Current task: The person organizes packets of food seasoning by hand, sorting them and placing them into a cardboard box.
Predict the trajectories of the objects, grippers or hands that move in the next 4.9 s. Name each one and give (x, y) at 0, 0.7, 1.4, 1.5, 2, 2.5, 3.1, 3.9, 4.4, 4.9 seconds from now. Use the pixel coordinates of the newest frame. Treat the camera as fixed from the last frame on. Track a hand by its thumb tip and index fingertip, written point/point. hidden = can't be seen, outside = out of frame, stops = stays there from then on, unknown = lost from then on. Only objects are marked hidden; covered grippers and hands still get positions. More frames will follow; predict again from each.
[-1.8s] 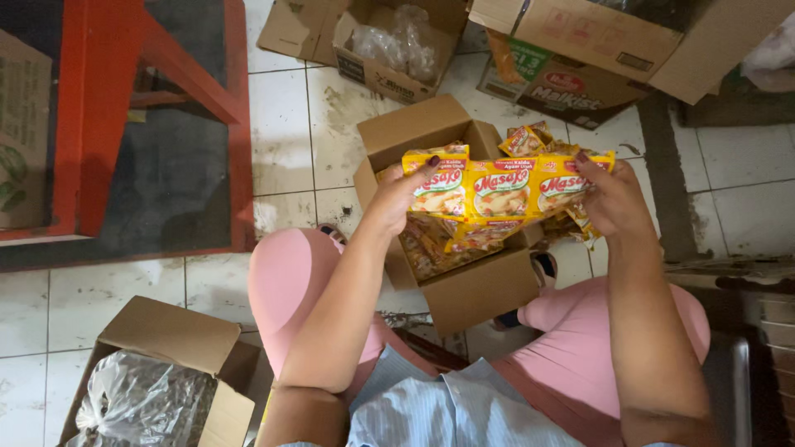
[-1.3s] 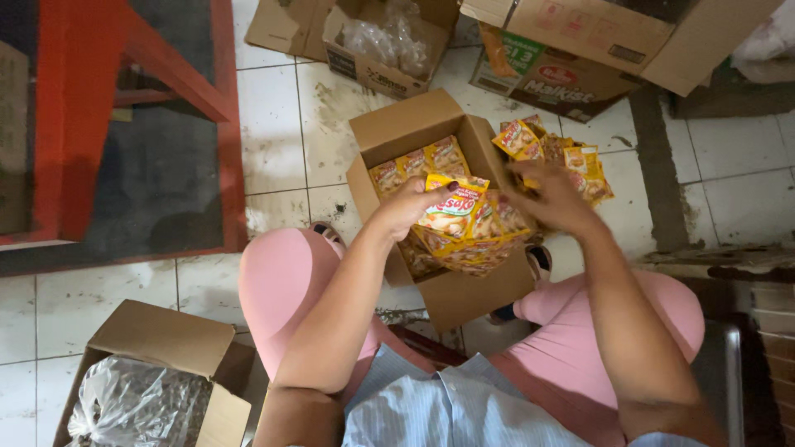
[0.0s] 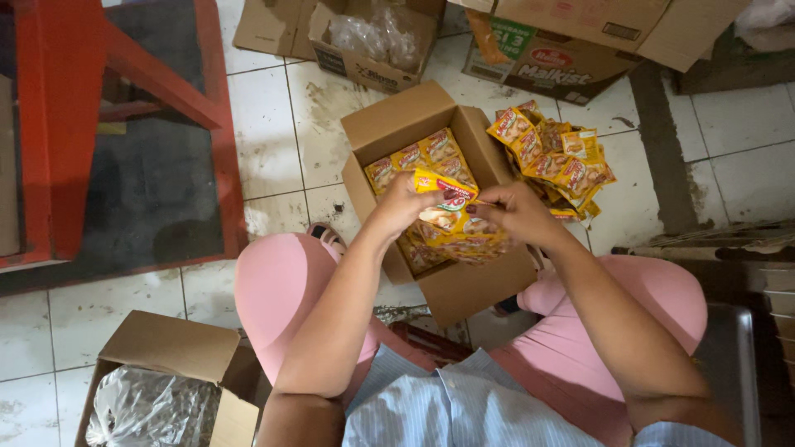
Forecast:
wide sheet of yellow Masako seasoning sachets: (470, 226) (471, 222) (471, 217) (470, 219) (476, 224) (480, 227) (487, 230) (507, 245) (476, 246) (484, 223)
single strip of yellow Masako seasoning sachets: hidden (447, 188) (450, 192) (452, 196) (457, 196) (446, 190) (462, 198) (466, 204) (450, 193) (448, 177)
left hand: (443, 196)/(443, 188) (440, 198)/(446, 182) (454, 199)/(447, 156) (450, 200)/(453, 167) (460, 203)/(457, 196) (443, 194)/(446, 179) (460, 204)/(474, 190) (463, 228)/(473, 215) (454, 204)/(459, 193) (456, 199)/(457, 184)
right hand: (474, 211)/(472, 215) (481, 201)/(479, 203) (483, 207)/(477, 204) (486, 205)/(481, 202) (487, 213)/(490, 207) (484, 206)/(482, 201) (497, 213)/(494, 208) (531, 202)/(522, 199) (482, 213)/(478, 184) (477, 208)/(488, 196)

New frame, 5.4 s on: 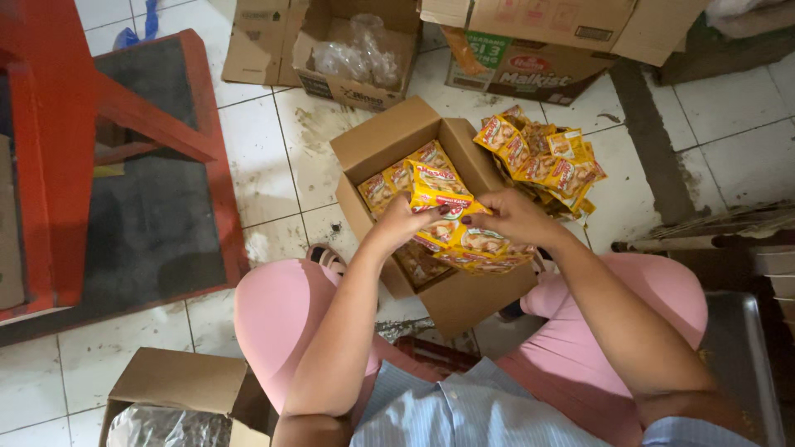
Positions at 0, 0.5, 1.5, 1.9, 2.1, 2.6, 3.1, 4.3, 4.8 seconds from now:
wide sheet of yellow Masako seasoning sachets: (482, 241) (488, 241) (479, 235) (493, 247) (492, 249) (491, 249) (488, 244) (494, 237) (444, 251)
single strip of yellow Masako seasoning sachets: (439, 201) (442, 208) (441, 190) (447, 199) (446, 204) (441, 203) (449, 204) (404, 174) (399, 190)
left hand: (442, 213)/(442, 201) (444, 216)/(448, 202) (447, 209)/(437, 206) (445, 216)/(447, 205) (446, 216)/(451, 202) (447, 210)/(451, 194) (443, 217)/(448, 201) (406, 180)/(406, 174) (391, 194)/(386, 171)
right hand: (467, 225)/(468, 224) (475, 223)/(475, 226) (473, 222)/(479, 215) (477, 235)/(486, 236) (476, 233)/(488, 236) (480, 228)/(484, 228) (476, 238)/(473, 221) (494, 221)/(487, 212) (418, 225)/(413, 211)

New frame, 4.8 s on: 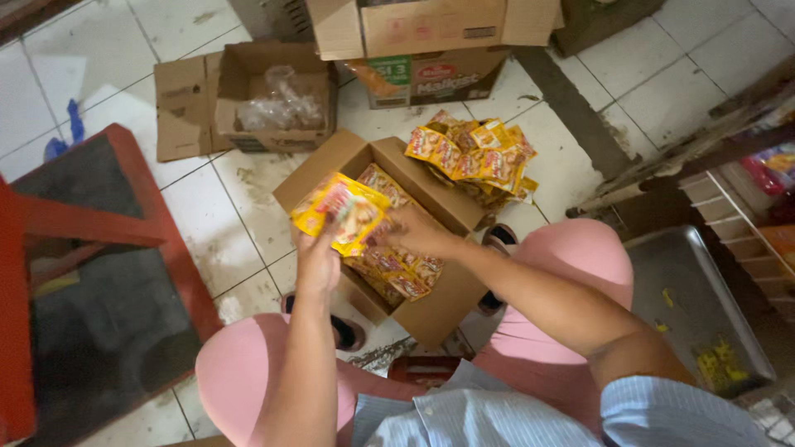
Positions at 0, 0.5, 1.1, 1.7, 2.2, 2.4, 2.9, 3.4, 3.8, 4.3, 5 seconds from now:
wide sheet of yellow Masako seasoning sachets: (400, 263) (434, 236) (427, 219) (429, 215) (421, 211) (426, 222) (433, 222) (432, 221) (399, 207) (404, 209) (411, 221)
single strip of yellow Masako seasoning sachets: (344, 214) (508, 107) (541, 101) (446, 151) stops
left hand: (334, 220)/(326, 198) (404, 232)/(412, 232) (401, 242)/(403, 235) (404, 224)/(404, 219) (398, 202)/(383, 190) (404, 219)/(390, 215) (405, 185)/(399, 180) (414, 280)/(410, 261) (353, 254)/(351, 231) (375, 225)/(377, 201) (391, 224)/(393, 219)
right hand: (368, 244)/(363, 230) (566, 76)/(609, 22) (609, 59)/(674, 20) (585, 166)/(571, 150) (547, 268)/(535, 257) (537, 265)/(528, 255) (466, 172)/(472, 191) (462, 176)/(447, 158) (458, 193)/(433, 160) (454, 206)/(440, 184) (443, 215)/(438, 204)

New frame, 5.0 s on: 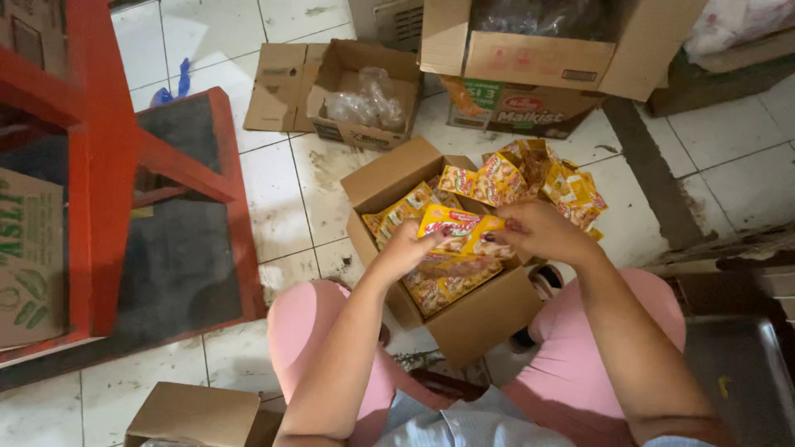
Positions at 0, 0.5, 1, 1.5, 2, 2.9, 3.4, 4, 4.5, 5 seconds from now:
wide sheet of yellow Masako seasoning sachets: (463, 236) (470, 245) (467, 247) (476, 257) (474, 242) (467, 228) (463, 220) (463, 221) (465, 217) (466, 213)
left hand: (441, 237)/(442, 234) (452, 231)/(456, 218) (464, 233)/(464, 229) (470, 238)/(470, 235) (472, 230)/(465, 230) (456, 218)/(451, 222) (446, 212)/(447, 217) (446, 211)/(448, 213) (444, 200)/(438, 211) (444, 198)/(435, 211)
right hand: (493, 237)/(490, 226) (475, 236)/(476, 237) (483, 235)/(488, 237) (490, 242)/(486, 240) (484, 241)/(488, 243) (495, 223)/(488, 213) (492, 214)/(487, 202) (493, 215)/(487, 201) (485, 219)/(476, 195) (483, 213)/(478, 193)

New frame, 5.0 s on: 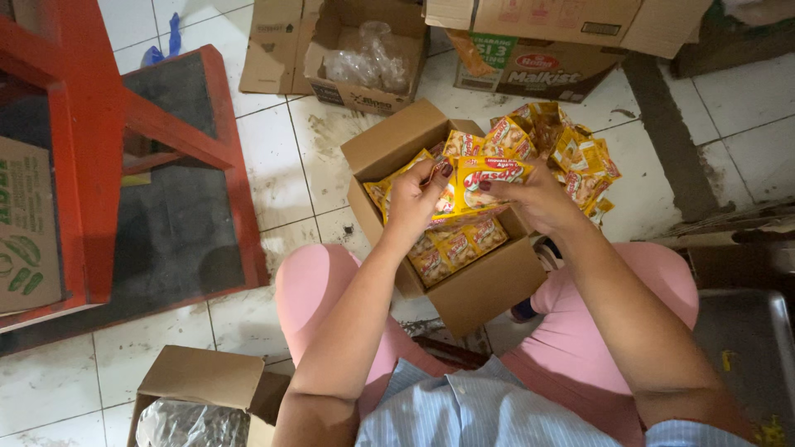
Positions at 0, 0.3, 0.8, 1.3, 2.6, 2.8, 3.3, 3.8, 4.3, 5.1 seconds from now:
wide sheet of yellow Masako seasoning sachets: (472, 187) (471, 186) (471, 182) (504, 159) (474, 166) (478, 163) (471, 172) (462, 165) (468, 174) (471, 170)
left hand: (448, 172)/(438, 186) (446, 168)/(435, 185) (436, 158)/(436, 167) (451, 199)/(451, 184) (424, 158)/(432, 150) (430, 166)/(430, 157) (434, 162)/(434, 150) (400, 151)/(416, 143) (403, 165)/(408, 168) (424, 163)/(437, 161)
right hand: (491, 188)/(485, 166) (487, 186)/(482, 167) (492, 180)/(491, 160) (547, 147)/(543, 126) (511, 151)/(510, 142) (513, 152)/(513, 144) (510, 154)/(511, 139) (530, 155)/(513, 135) (508, 167)/(503, 160) (513, 169)/(508, 143)

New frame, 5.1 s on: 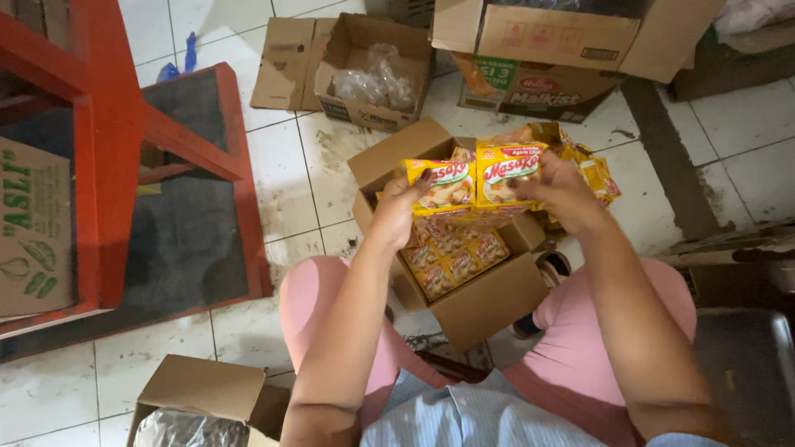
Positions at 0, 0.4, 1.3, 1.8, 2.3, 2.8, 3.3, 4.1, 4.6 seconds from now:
wide sheet of yellow Masako seasoning sachets: (475, 184) (462, 187) (481, 190) (478, 178) (477, 192) (474, 188) (468, 188) (485, 184) (473, 206)
left hand: (429, 177)/(441, 175) (412, 179)/(414, 165) (439, 187)/(444, 171) (410, 188)/(416, 169) (426, 175)/(440, 177) (420, 169)/(433, 169) (424, 183)/(424, 161) (419, 185)/(427, 160) (434, 185)/(441, 178)
right hand: (515, 184)/(510, 159) (502, 189)/(498, 180) (526, 167)/(519, 164) (539, 175)/(526, 156) (514, 171)/(507, 170) (513, 167)/(519, 170) (507, 184)/(509, 171) (543, 177)/(528, 152) (512, 181)/(509, 172)

